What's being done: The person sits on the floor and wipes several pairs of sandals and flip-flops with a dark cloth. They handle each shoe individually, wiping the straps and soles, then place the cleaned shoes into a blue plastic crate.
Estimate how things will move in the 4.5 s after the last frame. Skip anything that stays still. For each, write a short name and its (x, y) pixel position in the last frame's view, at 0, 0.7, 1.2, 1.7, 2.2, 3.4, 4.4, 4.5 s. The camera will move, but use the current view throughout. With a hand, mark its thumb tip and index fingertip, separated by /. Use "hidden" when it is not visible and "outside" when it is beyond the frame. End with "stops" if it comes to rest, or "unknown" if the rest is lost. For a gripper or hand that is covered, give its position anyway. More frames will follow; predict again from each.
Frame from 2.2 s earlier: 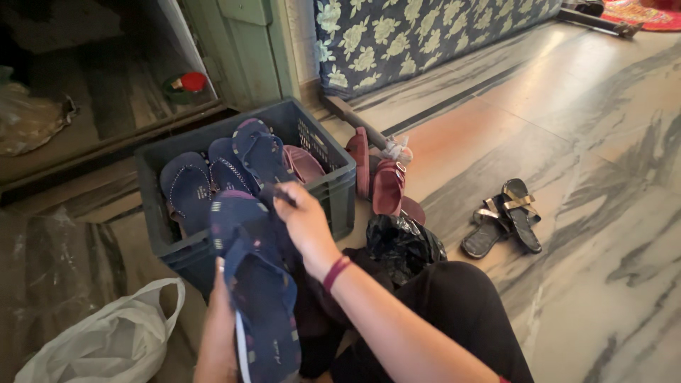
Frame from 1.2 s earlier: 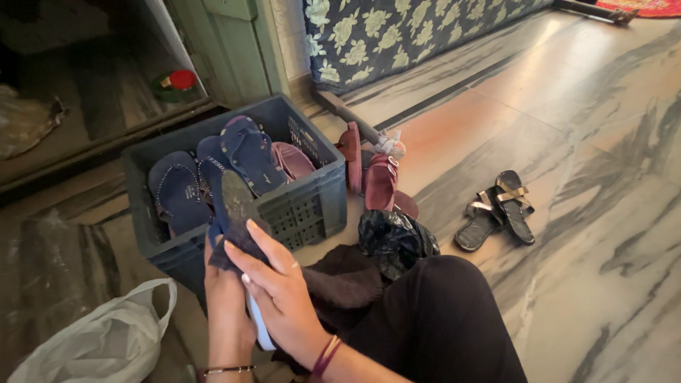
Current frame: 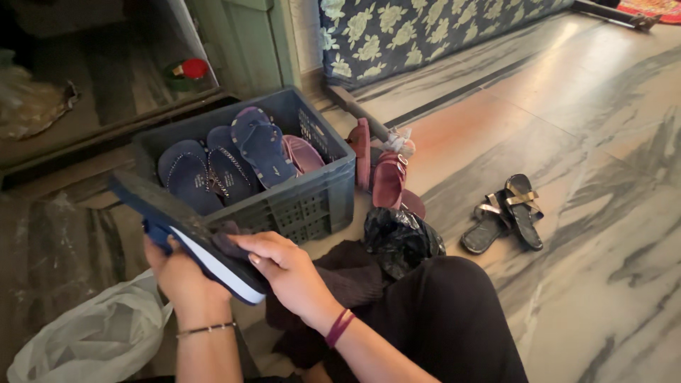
navy flip-flop with patterned rim and white edge: (189, 236) (206, 224) (262, 212) (308, 184) (307, 128) (294, 132) (291, 132) (287, 128)
navy flip-flop with patterned rim and white edge: (263, 148) (263, 148) (263, 148) (263, 148) (262, 139) (257, 142) (253, 142) (251, 139)
left hand: (174, 240)/(159, 223) (189, 226)/(158, 229) (250, 227)/(234, 205) (306, 190)/(276, 163) (283, 143)/(278, 124) (291, 163)/(275, 143) (284, 163)/(266, 139) (280, 163)/(261, 142)
right hand: (252, 260)/(235, 241) (244, 275)/(240, 221) (279, 227)/(294, 201) (321, 176)/(326, 157) (319, 125)/(321, 108) (310, 145)/(309, 134) (303, 142)/(303, 135) (301, 141)/(299, 130)

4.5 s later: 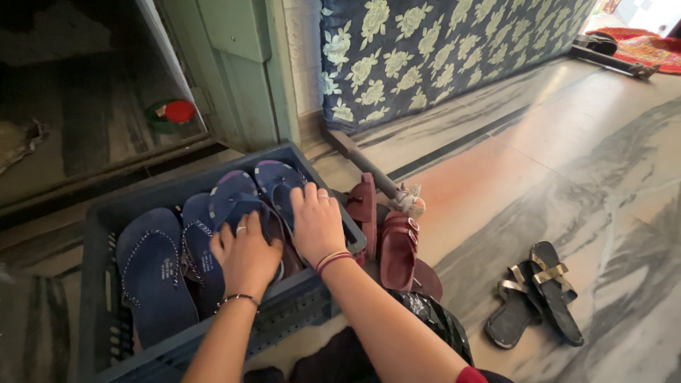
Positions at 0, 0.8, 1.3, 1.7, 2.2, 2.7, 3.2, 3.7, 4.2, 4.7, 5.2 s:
navy flip-flop with patterned rim and white edge: (287, 202) (295, 209) (296, 211) (291, 210) (297, 207) (297, 213) (303, 197) (283, 181) (283, 201) (290, 195) (291, 200)
left hand: (277, 242)/(254, 215) (281, 239)/(263, 222) (280, 234)/(262, 218) (272, 230)/(258, 218) (284, 237)/(268, 231) (281, 235)/(266, 223) stops
right hand: (304, 217)/(301, 204) (297, 231)/(300, 224) (310, 226)/(298, 225) (310, 216)/(302, 215) (302, 243)/(291, 226) (297, 233)/(295, 216) (322, 198)/(308, 190) (300, 228)/(284, 191) (298, 237)/(287, 206) (298, 236)/(292, 202) (300, 237)/(292, 212)

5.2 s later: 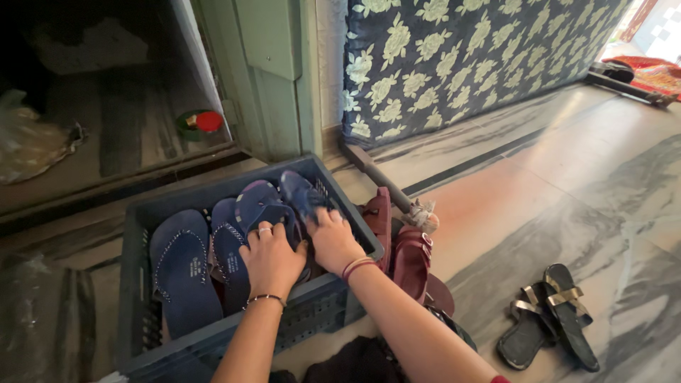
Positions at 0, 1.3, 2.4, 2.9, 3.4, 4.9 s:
navy flip-flop with patterned rim and white edge: (308, 207) (314, 214) (319, 216) (325, 220) stops
navy flip-flop with patterned rim and white edge: (266, 222) (271, 222) (273, 223) (281, 232) stops
black sandal with gold crossed straps: (570, 316) (570, 316) (570, 316) (570, 316) (570, 316) (441, 241)
left hand: (305, 245)/(281, 230) (302, 245)/(289, 235) (310, 257)/(299, 243) (353, 296)/(332, 257) (472, 306)/(472, 270) (470, 265)/(462, 255)
right hand: (315, 243)/(308, 219) (317, 249)/(304, 220) (323, 253)/(330, 259) (356, 305)/(340, 264) (465, 305)/(460, 267) (457, 313)/(485, 261)

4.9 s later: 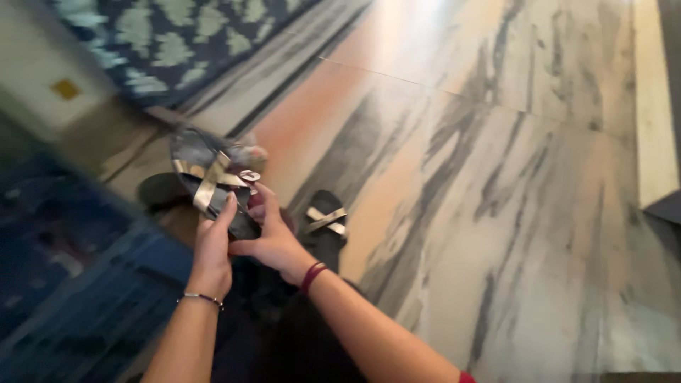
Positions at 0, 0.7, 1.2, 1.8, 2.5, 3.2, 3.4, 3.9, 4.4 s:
dark cloth: hidden (222, 370) (244, 360) outside outside outside outside outside outside
black sandal with gold crossed straps: (215, 183) outside outside outside outside outside outside outside outside
left hand: (230, 198)/(231, 189) outside outside outside outside outside outside outside outside
right hand: (230, 249)/(257, 185) (183, 382)/(171, 368) outside/(158, 381) outside outside outside outside outside outside

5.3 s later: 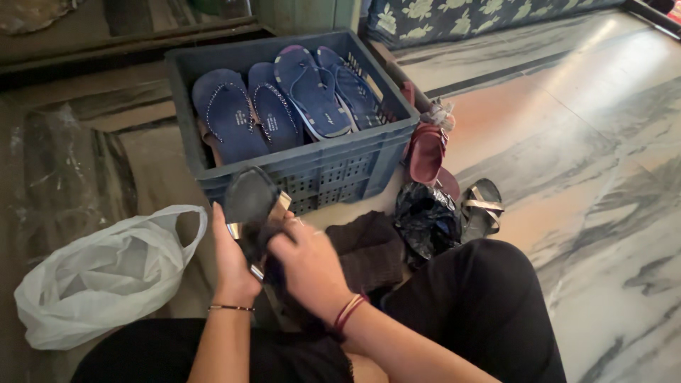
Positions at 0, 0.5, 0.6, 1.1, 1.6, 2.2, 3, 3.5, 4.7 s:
black sandal with gold crossed straps: (261, 229) (252, 231) (254, 236) (243, 228) (253, 217) (212, 218) (247, 216) (264, 222) (285, 230)
left hand: (216, 205)/(267, 200) (197, 204)/(257, 196) (196, 207)/(257, 195) (174, 209)/(241, 188) (199, 223)/(252, 204) (150, 233)/(215, 190) (192, 209)/(237, 193) (249, 211)/(242, 200) (270, 220)/(268, 238)
right hand: (282, 253)/(275, 240) (297, 278)/(280, 263) (307, 262)/(298, 244) (293, 284)/(277, 265) (267, 232)/(268, 219) (289, 281)/(279, 263) (294, 269)/(306, 244) (311, 262)/(322, 244) (298, 256)/(285, 246)

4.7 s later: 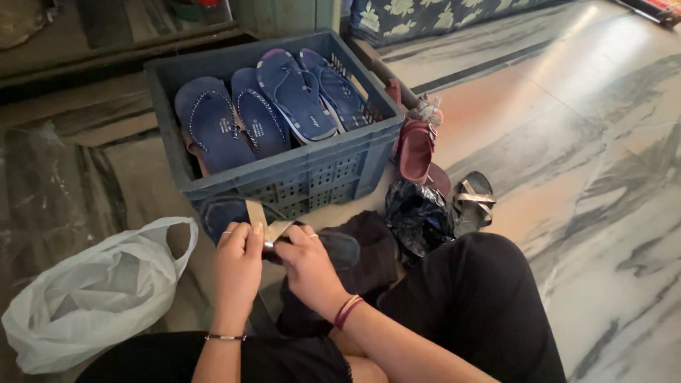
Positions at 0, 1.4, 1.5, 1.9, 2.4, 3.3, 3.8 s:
dark cloth: (346, 271) (317, 267) (319, 263) (323, 266) (331, 255) (329, 255) (332, 263)
black sandal with gold crossed straps: (275, 234) (249, 236) (262, 249) (240, 269) (259, 259) (252, 258) (267, 256)
left hand: (258, 225)/(258, 244) (253, 226)/(242, 241) (250, 224)/(245, 226) (196, 222)/(217, 211) (239, 234)/(242, 211) (226, 228)/(230, 210) (230, 223)/(263, 200)
right hand: (290, 260)/(275, 250) (288, 217)/(283, 200) (279, 215)/(272, 197) (266, 290)/(258, 247) (289, 218)/(281, 182) (263, 270)/(254, 231) (264, 287)/(286, 237)

